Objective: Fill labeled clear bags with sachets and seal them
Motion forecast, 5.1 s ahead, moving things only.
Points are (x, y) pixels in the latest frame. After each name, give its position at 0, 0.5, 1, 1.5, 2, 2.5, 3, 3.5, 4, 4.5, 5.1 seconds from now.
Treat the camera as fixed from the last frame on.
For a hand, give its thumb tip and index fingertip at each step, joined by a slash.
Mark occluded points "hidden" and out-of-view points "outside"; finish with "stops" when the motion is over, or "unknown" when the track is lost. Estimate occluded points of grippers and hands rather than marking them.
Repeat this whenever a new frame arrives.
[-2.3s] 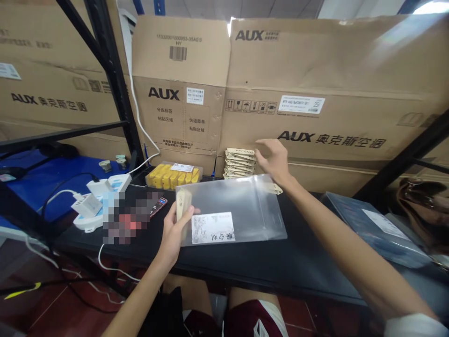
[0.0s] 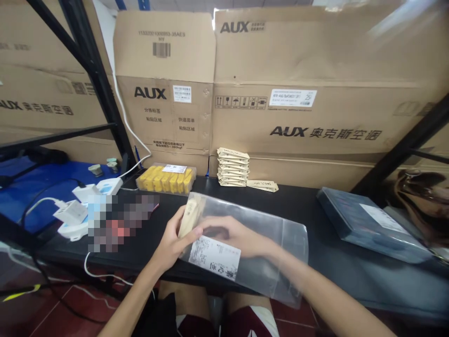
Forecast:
clear labeled zip bag: (242, 245) (213, 205) (202, 195) (206, 202) (204, 197) (201, 198) (221, 214) (231, 222) (227, 219) (220, 212) (207, 202)
beige paper sachets: (191, 215) (167, 211) (157, 210) (163, 210) (159, 211) (159, 211) (174, 212) (183, 216) (178, 215) (171, 213) (162, 214)
beige paper sachets: (196, 225) (174, 209) (165, 204) (171, 204) (167, 204) (166, 204) hidden hidden hidden hidden hidden
beige paper sachets: (233, 153) (231, 152) (228, 181) (238, 188) (260, 170) (255, 172) (226, 201) (219, 217) (189, 214) (181, 212) (173, 209)
beige paper sachets: hidden hidden hidden hidden hidden hidden hidden hidden (232, 157) (231, 156) (234, 198)
left hand: (205, 227)/(201, 209) (180, 207)/(177, 203) (171, 206)/(168, 199) (177, 207)/(174, 202) (173, 205)/(171, 201) (173, 204)/(169, 200) (188, 211)/(182, 206) (196, 218)/(189, 206) (193, 215)/(184, 203) (186, 211)/(181, 204) (177, 208)/(171, 199)
right hand: (206, 245)/(193, 236) (234, 157)/(232, 156) (228, 197)/(223, 193) (235, 197)/(234, 184) (270, 179)/(278, 155) (265, 184)/(270, 162) (242, 209)/(238, 188) (225, 219)/(224, 213) (221, 217)/(214, 204) (239, 159)/(236, 160) (230, 218)/(224, 206)

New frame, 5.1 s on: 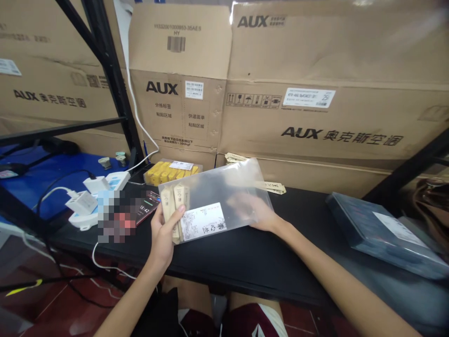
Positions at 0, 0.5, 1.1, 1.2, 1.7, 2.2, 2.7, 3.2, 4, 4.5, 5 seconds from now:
clear labeled zip bag: (214, 200) (211, 199) (218, 208) (221, 210) (222, 211) (252, 249) (201, 194) (207, 196) (210, 199) (230, 217) (248, 238)
beige paper sachets: (169, 210) (168, 209) (173, 210) (174, 210) (176, 211) (196, 218) (159, 208) (162, 208) (167, 208) (181, 210) (194, 218)
beige paper sachets: (181, 206) (179, 205) (185, 207) (186, 207) (188, 209) (209, 220) (171, 201) (173, 203) (179, 204) (193, 210) (205, 220)
beige paper sachets: (242, 198) (252, 189) (251, 198) (254, 199) (262, 214) (220, 228) hidden hidden hidden hidden hidden
beige paper sachets: hidden hidden hidden hidden hidden (245, 160) (247, 164) (244, 166) (280, 171) (233, 206) (222, 222)
left hand: (184, 204)/(178, 195) (184, 203)/(178, 195) (189, 205)/(181, 197) (190, 206)/(182, 196) (192, 208)/(185, 199) (214, 232)/(208, 208) (181, 201)/(174, 194) (183, 202)/(175, 194) (188, 204)/(180, 196) (201, 214)/(192, 202) (215, 228)/(206, 207)
right hand: (236, 217)/(230, 205) (250, 197)/(249, 185) (252, 208)/(248, 185) (257, 211)/(251, 186) (262, 228)/(250, 205) (212, 221)/(216, 237) (259, 174)/(253, 172) (237, 176)/(230, 171) (275, 180)/(276, 165) (241, 222)/(235, 222) (216, 226)/(223, 236)

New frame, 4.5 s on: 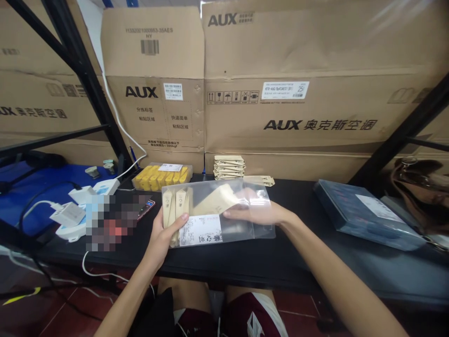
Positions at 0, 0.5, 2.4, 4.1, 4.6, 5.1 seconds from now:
clear labeled zip bag: (217, 213) (234, 231) (193, 195) (190, 185) (195, 187) (204, 198)
beige paper sachets: (168, 212) (181, 218) (150, 210) (147, 209) (150, 209) (157, 212)
beige paper sachets: (181, 210) (192, 218) (162, 205) (157, 202) (160, 202) (168, 207)
beige paper sachets: (214, 202) (206, 218) (174, 200) (166, 194) (169, 195) (180, 201)
beige paper sachets: hidden hidden hidden (229, 162) (230, 180) (238, 187)
left hand: (187, 213)/(181, 202) (201, 225)/(194, 206) (177, 207)/(167, 196) (165, 202)/(166, 196) (168, 204)/(167, 197) (179, 207)/(173, 198)
right hand: (224, 216)/(220, 217) (201, 223)/(210, 232) unknown

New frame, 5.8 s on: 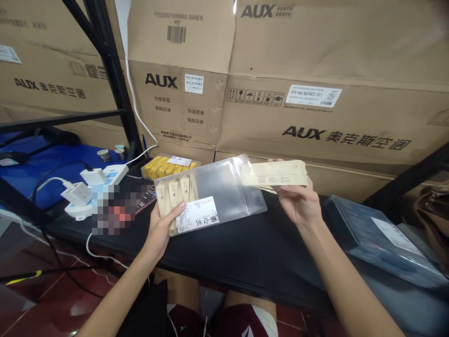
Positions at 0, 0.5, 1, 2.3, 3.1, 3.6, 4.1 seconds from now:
clear labeled zip bag: (209, 195) (230, 226) (218, 204) (206, 194) (218, 207) (199, 184) (197, 184)
beige paper sachets: (163, 203) (179, 210) (170, 208) (162, 206) (169, 207) (156, 205) (155, 204)
beige paper sachets: (175, 198) (194, 212) (182, 204) (171, 201) (181, 204) (165, 199) (164, 198)
beige paper sachets: (187, 195) (209, 213) (195, 202) (181, 197) (193, 202) (174, 194) (174, 192)
beige paper sachets: (275, 173) (223, 212) (206, 200) (191, 194) (204, 201) (184, 187) (182, 186)
beige paper sachets: hidden (236, 168) (236, 168) (240, 195) (238, 210) hidden hidden
left hand: (185, 201)/(178, 192) (197, 215)/(192, 200) (175, 195)/(180, 192) (164, 195)/(174, 190) (175, 196)/(177, 193) (157, 193)/(168, 187) (155, 195)/(166, 188)
right hand: (277, 185)/(287, 160) (217, 214)/(216, 208) (238, 192)/(232, 188) (233, 205)/(230, 195) (235, 215)/(233, 201) (268, 175)/(260, 177) (236, 175)/(232, 172)

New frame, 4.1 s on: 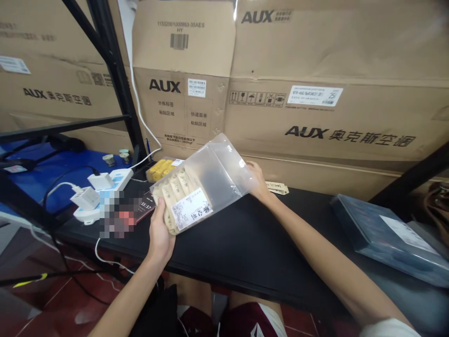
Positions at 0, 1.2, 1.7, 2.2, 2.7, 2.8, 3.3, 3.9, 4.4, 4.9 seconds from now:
clear labeled zip bag: (203, 185) (214, 194) (229, 214) (191, 180) (201, 184) (201, 184) (205, 187) (214, 193) (228, 213) (198, 183)
beige paper sachets: (161, 206) (169, 207) (179, 208) (158, 207) (161, 206) (161, 206) (164, 207) (168, 208) (177, 208) (160, 206)
beige paper sachets: (170, 200) (180, 202) (190, 206) (165, 200) (169, 200) (170, 200) (172, 202) (178, 204) (187, 207) (168, 200)
beige paper sachets: (180, 194) (190, 198) (200, 205) (172, 192) (178, 194) (178, 194) (181, 197) (188, 200) (199, 206) (176, 195)
beige paper sachets: (188, 188) (199, 194) (211, 204) (179, 186) (186, 189) (187, 189) (190, 192) (197, 196) (210, 205) (184, 189)
beige paper sachets: (242, 173) (278, 169) (223, 202) (186, 179) (195, 183) (196, 183) (199, 187) (208, 192) (222, 205) (193, 183)
beige paper sachets: hidden hidden (242, 173) (244, 174) (242, 177) (243, 177) (230, 196) (290, 160) (228, 213) hidden
left hand: (162, 197)/(172, 190) (172, 195)/(178, 191) (182, 196)/(186, 196) (157, 196)/(166, 189) (159, 199)/(171, 191) (159, 199)/(171, 191) (163, 198)/(173, 191) (168, 196)/(176, 191) (180, 197)/(186, 195) (158, 197)/(168, 189)
right hand: (241, 176)/(237, 173) (289, 175)/(301, 150) (235, 204)/(226, 187) (256, 184)/(252, 181) (253, 181)/(248, 180) (256, 180)/(250, 180) (228, 207)/(224, 201) (276, 175)/(293, 146) (233, 213)/(228, 207) (249, 183)/(245, 179)

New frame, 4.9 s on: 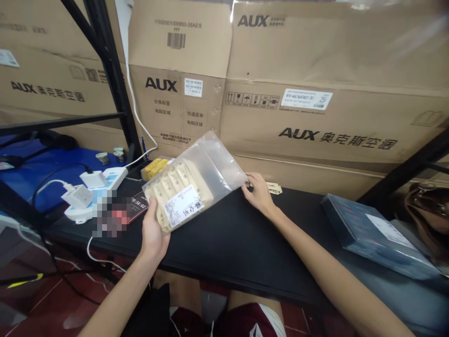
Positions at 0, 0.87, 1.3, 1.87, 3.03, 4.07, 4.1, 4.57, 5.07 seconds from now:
clear labeled zip bag: (194, 183) (201, 188) (205, 189) (219, 201) (200, 187) (209, 197) (209, 197) (210, 197) hidden
beige paper sachets: (155, 205) (160, 205) (160, 206) (169, 206) (158, 205) (162, 205) (162, 205) (161, 207) hidden
beige paper sachets: (163, 199) (168, 201) (170, 201) (181, 204) (168, 201) (174, 203) (174, 203) (172, 204) hidden
beige paper sachets: (172, 194) (177, 196) (179, 197) (192, 201) (177, 196) (185, 200) (185, 201) (183, 201) hidden
beige paper sachets: (180, 188) (186, 192) (188, 192) (202, 199) (185, 191) (196, 198) (196, 198) (193, 198) hidden
beige paper sachets: (189, 183) (196, 187) (198, 188) (213, 197) (195, 187) (206, 195) (206, 195) (204, 195) hidden
beige paper sachets: (235, 179) (228, 198) (276, 162) (222, 195) (206, 183) (218, 193) (218, 193) (216, 193) hidden
beige paper sachets: hidden hidden hidden hidden (239, 185) (285, 165) (285, 166) (265, 182) (253, 211)
left hand: (154, 196)/(163, 188) (159, 196)/(169, 188) (160, 196)/(169, 190) (169, 195)/(175, 190) (157, 197)/(167, 190) (163, 195)/(169, 189) stops
right hand: (244, 183)/(241, 179) (235, 207)/(228, 193) (262, 175)/(277, 154) (220, 200)/(233, 204) (247, 186)/(243, 174) (277, 172)/(267, 156) (279, 172)/(267, 155) (266, 189)/(251, 166) (254, 221)/(237, 198)

